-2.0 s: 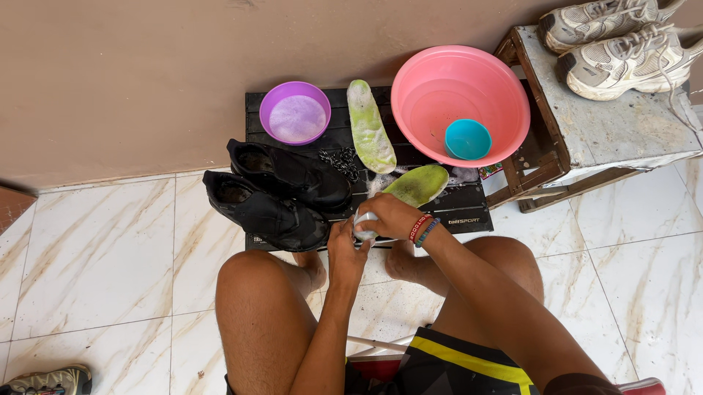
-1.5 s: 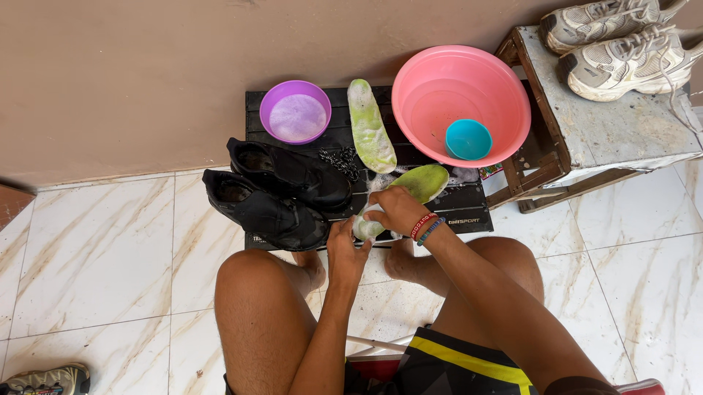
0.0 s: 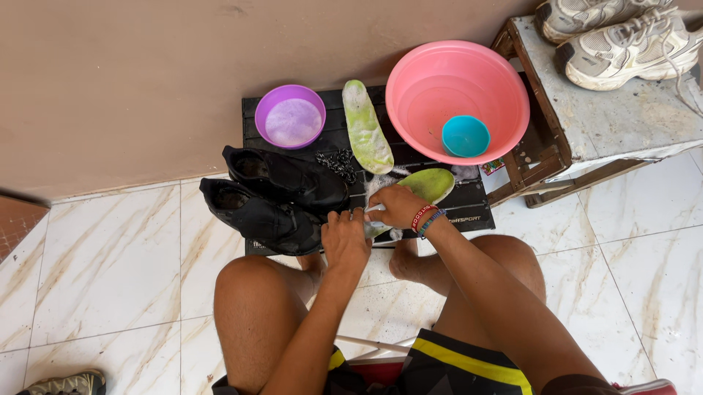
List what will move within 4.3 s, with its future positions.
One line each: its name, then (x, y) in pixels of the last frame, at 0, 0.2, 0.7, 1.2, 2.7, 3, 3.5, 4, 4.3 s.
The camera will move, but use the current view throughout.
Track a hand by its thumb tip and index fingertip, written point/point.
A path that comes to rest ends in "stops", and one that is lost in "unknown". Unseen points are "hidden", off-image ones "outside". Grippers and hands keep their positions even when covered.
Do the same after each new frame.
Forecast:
small white scrub brush: (377, 215) (371, 220) (371, 217) (375, 213) (370, 209) (387, 200) (380, 204) (388, 206) (404, 190)
right hand: (365, 216)/(369, 212) (361, 220)/(362, 216) (362, 214)/(362, 215) (367, 210)/(369, 208) (361, 203)/(366, 204) (377, 198)/(383, 198) (370, 200)/(376, 199) (374, 200)/(380, 201) (393, 183)/(401, 181)

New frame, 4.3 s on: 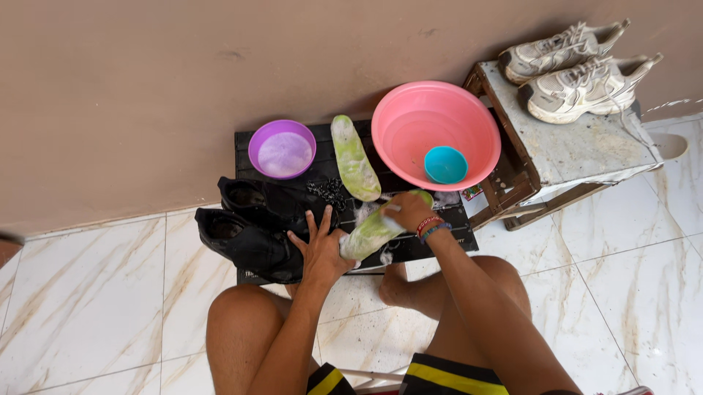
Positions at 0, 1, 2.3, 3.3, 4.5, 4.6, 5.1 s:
small white scrub brush: (391, 217) (381, 227) (373, 227) (392, 217) (393, 232) (414, 218) (418, 221)
right hand: (381, 210)/(389, 208) (369, 219)/(379, 226) (363, 228)/(369, 230) (384, 212)/(393, 216) (385, 235)/(391, 233) (401, 223)/(409, 222) (410, 221)/(416, 225)

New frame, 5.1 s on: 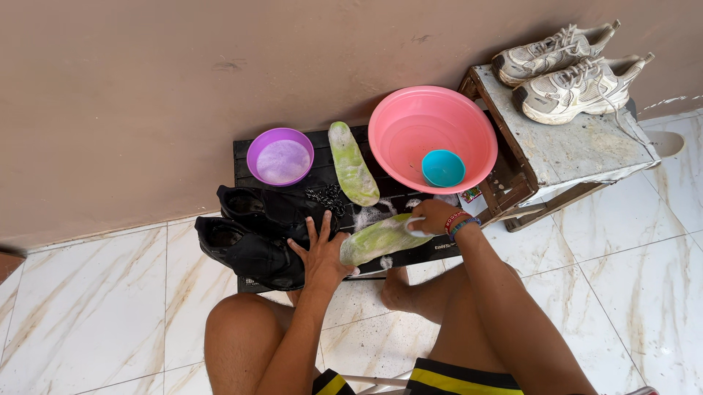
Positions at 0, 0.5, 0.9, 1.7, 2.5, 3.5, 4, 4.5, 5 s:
small white scrub brush: (417, 225) (403, 231) (395, 233) (410, 218) (417, 211) (403, 216) (377, 222) (367, 242) (367, 240)
right hand: (409, 225)/(415, 228) (397, 232)/(402, 233) (386, 227)/(392, 229) (400, 215)/(410, 218) (409, 210)/(416, 211) (395, 217)/(403, 215) (369, 218)/(375, 220) (356, 244)/(363, 243) (358, 241)/(362, 239)

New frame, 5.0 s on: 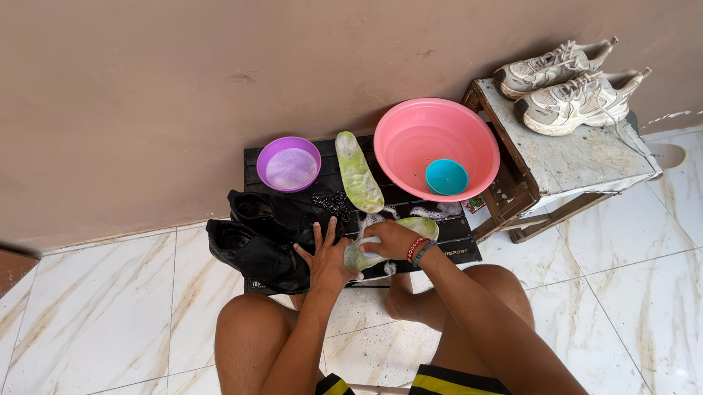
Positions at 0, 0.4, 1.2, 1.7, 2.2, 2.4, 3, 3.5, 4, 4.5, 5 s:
small white scrub brush: (371, 247) (372, 245) (383, 234) (389, 237) (381, 246) (379, 234) (383, 241) (373, 248) (373, 245) (385, 239) (385, 229)
right hand: (362, 247)/(366, 246) (361, 246)/(368, 246) (373, 236)/(380, 235) (378, 240)/(386, 238) (370, 257)/(376, 248) (369, 238)/(377, 234) (373, 247)/(381, 243) (367, 256)/(370, 248) (362, 249)/(368, 248) (371, 246)/(381, 244) (376, 228)/(386, 231)

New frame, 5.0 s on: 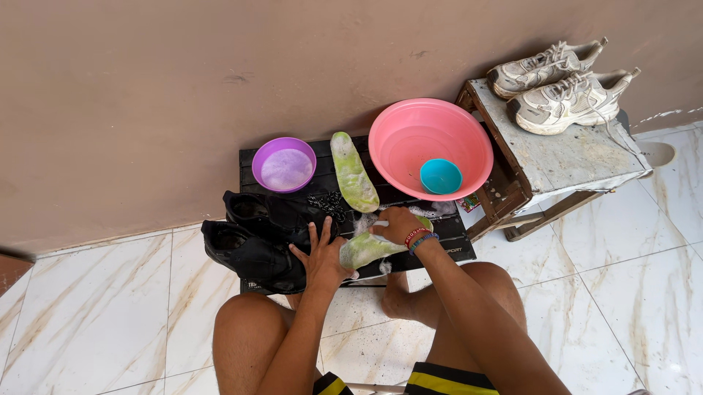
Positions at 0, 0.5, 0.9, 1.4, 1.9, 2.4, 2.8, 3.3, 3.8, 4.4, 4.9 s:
small white scrub brush: (380, 228) (379, 228) (375, 223) (384, 230) (385, 225) (391, 224) (408, 222) (409, 228) (411, 238) (424, 229) (420, 229)
right hand: (370, 227)/(381, 230) (372, 226)/(382, 225) (367, 222)/(376, 223) (373, 229)/(385, 229) (376, 223)/(387, 219) (382, 223)/(392, 223) (397, 222)/(407, 216) (397, 235)/(409, 230) (399, 242)/(410, 241) (411, 231)/(425, 230) (405, 234)/(420, 228)

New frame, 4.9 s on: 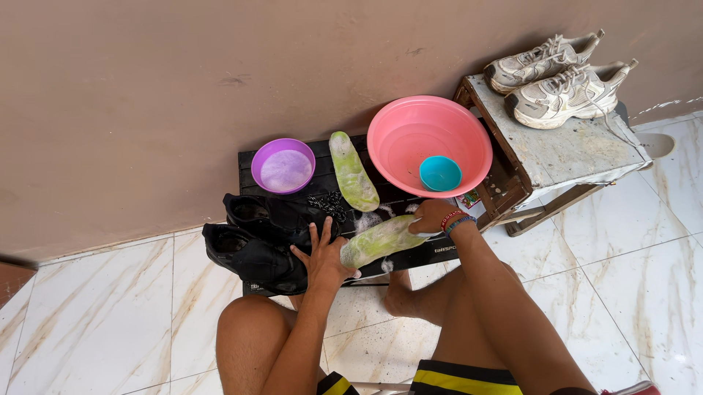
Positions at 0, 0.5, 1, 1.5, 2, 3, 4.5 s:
small white scrub brush: (421, 227) (420, 230) (403, 240) (406, 239) (409, 219) (394, 225) (411, 238)
right hand: (406, 232)/(420, 226) (406, 236)/(419, 231) (386, 242)/(394, 237) (387, 240)/(397, 231) (397, 220)/(408, 213) (385, 227)/(394, 220) (402, 242)/(407, 241)

